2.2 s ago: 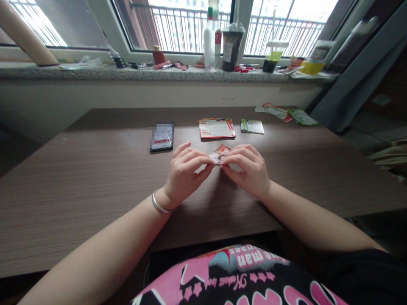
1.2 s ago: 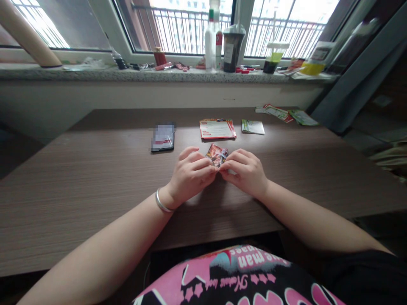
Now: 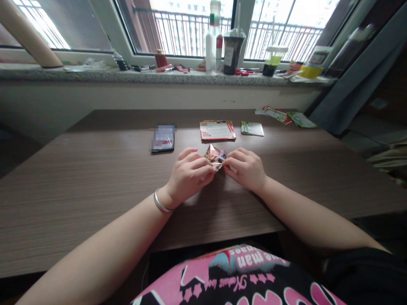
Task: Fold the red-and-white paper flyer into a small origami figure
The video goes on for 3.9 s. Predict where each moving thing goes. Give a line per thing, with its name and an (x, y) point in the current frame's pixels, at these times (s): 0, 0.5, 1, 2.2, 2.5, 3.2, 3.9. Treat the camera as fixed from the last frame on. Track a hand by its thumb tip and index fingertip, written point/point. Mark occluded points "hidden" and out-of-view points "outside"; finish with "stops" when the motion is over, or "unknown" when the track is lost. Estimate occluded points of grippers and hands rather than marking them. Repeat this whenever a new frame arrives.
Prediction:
left hand: (214, 171)/(214, 174) (207, 163)/(209, 163) (195, 162)/(204, 163) (201, 156)/(210, 165) (209, 168)/(213, 172) (211, 178)/(217, 174) (212, 178)/(218, 179)
right hand: (224, 164)/(224, 167) (225, 163)/(227, 166) (224, 163)/(221, 159) (231, 160)/(226, 161) (228, 165)/(225, 167) (222, 170)/(222, 170) (224, 164)/(224, 166)

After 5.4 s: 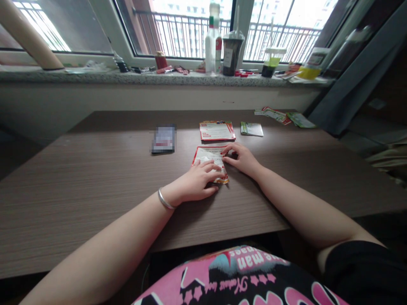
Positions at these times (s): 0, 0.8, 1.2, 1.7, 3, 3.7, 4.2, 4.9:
left hand: (216, 189)/(227, 179) (217, 188)/(228, 178) (217, 189)/(222, 172) (214, 184)/(211, 164) (214, 174)/(216, 145) (214, 167)/(213, 157) (214, 166)/(215, 164) (215, 165)/(216, 165)
right hand: (223, 158)/(223, 155) (222, 155)/(225, 153) (222, 158)/(223, 154) (225, 160)/(227, 160) (223, 160)/(226, 157) (220, 168)/(220, 162) (220, 165)/(221, 167) (221, 165)/(222, 166)

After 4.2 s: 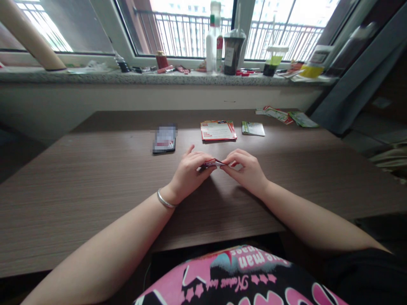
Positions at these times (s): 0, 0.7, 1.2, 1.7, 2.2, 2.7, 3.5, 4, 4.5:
red-and-white paper flyer: (213, 164) (216, 162) (216, 159) (218, 156) (217, 156) (216, 156) (217, 157) (213, 158) (213, 158)
left hand: (216, 166)/(216, 164) (217, 166)/(217, 166) (215, 165)/(216, 164) (217, 166)/(216, 165) (214, 165)/(214, 165) (212, 164)/(211, 166) (215, 170)/(214, 173) stops

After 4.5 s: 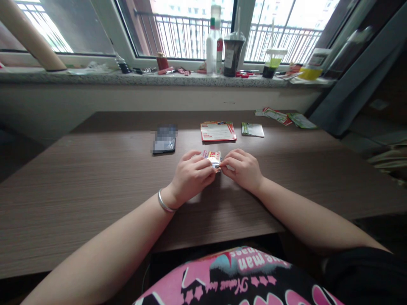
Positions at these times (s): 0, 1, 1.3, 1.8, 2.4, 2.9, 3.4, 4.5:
left hand: (216, 171)/(212, 176) (203, 161)/(207, 165) (201, 163)/(205, 169) (201, 159)/(205, 157) (198, 154)/(204, 151) (170, 151)/(166, 141) (173, 152)/(169, 141) (208, 153)/(208, 146)
right hand: (221, 165)/(222, 168) (226, 159)/(225, 158) (227, 160)/(226, 141) (226, 161)/(228, 140) (227, 160)/(228, 159) (227, 163)/(226, 164) (225, 165)/(224, 166) (224, 166)/(226, 169)

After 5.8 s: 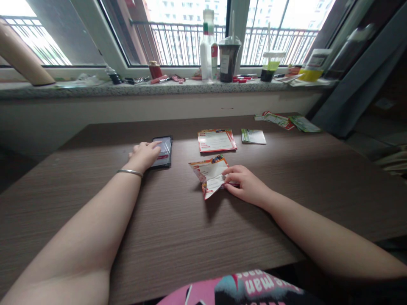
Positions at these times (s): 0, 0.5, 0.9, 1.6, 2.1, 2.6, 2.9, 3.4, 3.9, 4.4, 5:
left hand: (159, 149)/(160, 142) (155, 154)/(163, 147) (159, 153)/(165, 148) (203, 184)/(201, 170) (205, 185)/(204, 177) (207, 187)/(206, 180) (205, 187)/(205, 181) (206, 188)/(206, 180) (197, 177)/(199, 170) (210, 190)/(196, 159) (209, 184)/(198, 164)
right hand: (225, 185)/(225, 189) (225, 186)/(226, 189) (226, 186)/(225, 189) (226, 187)/(226, 189) (226, 182)/(230, 181) (227, 181)/(227, 177) (226, 180)/(227, 167) (226, 179)/(228, 167) (224, 182)/(225, 177) (225, 178)/(226, 173) (220, 178)/(219, 176)

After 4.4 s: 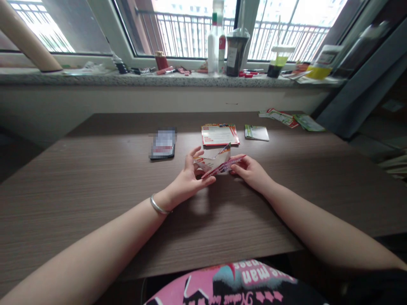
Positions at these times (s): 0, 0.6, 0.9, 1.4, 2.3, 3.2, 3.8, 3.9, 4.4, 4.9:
red-and-white paper flyer: (217, 164) (212, 161) (216, 156) (216, 157) (217, 156) (219, 162) (217, 152) (217, 150) (218, 151) (220, 154)
left hand: (214, 176)/(201, 147) (213, 171)/(203, 152) (209, 163)/(188, 141) (209, 162)/(206, 153) (210, 162)/(209, 163) (219, 169)/(216, 171) (217, 157)/(213, 161) (217, 157)/(213, 160) (218, 161)/(216, 162) (218, 166)/(218, 163)
right hand: (228, 167)/(229, 163) (224, 166)/(222, 165) (228, 162)/(229, 163) (227, 166)/(226, 162) (228, 163)/(230, 162) (223, 167)/(226, 167) (221, 155)/(225, 158) (220, 154)/(225, 157) (221, 159)/(224, 156) (221, 162)/(222, 160)

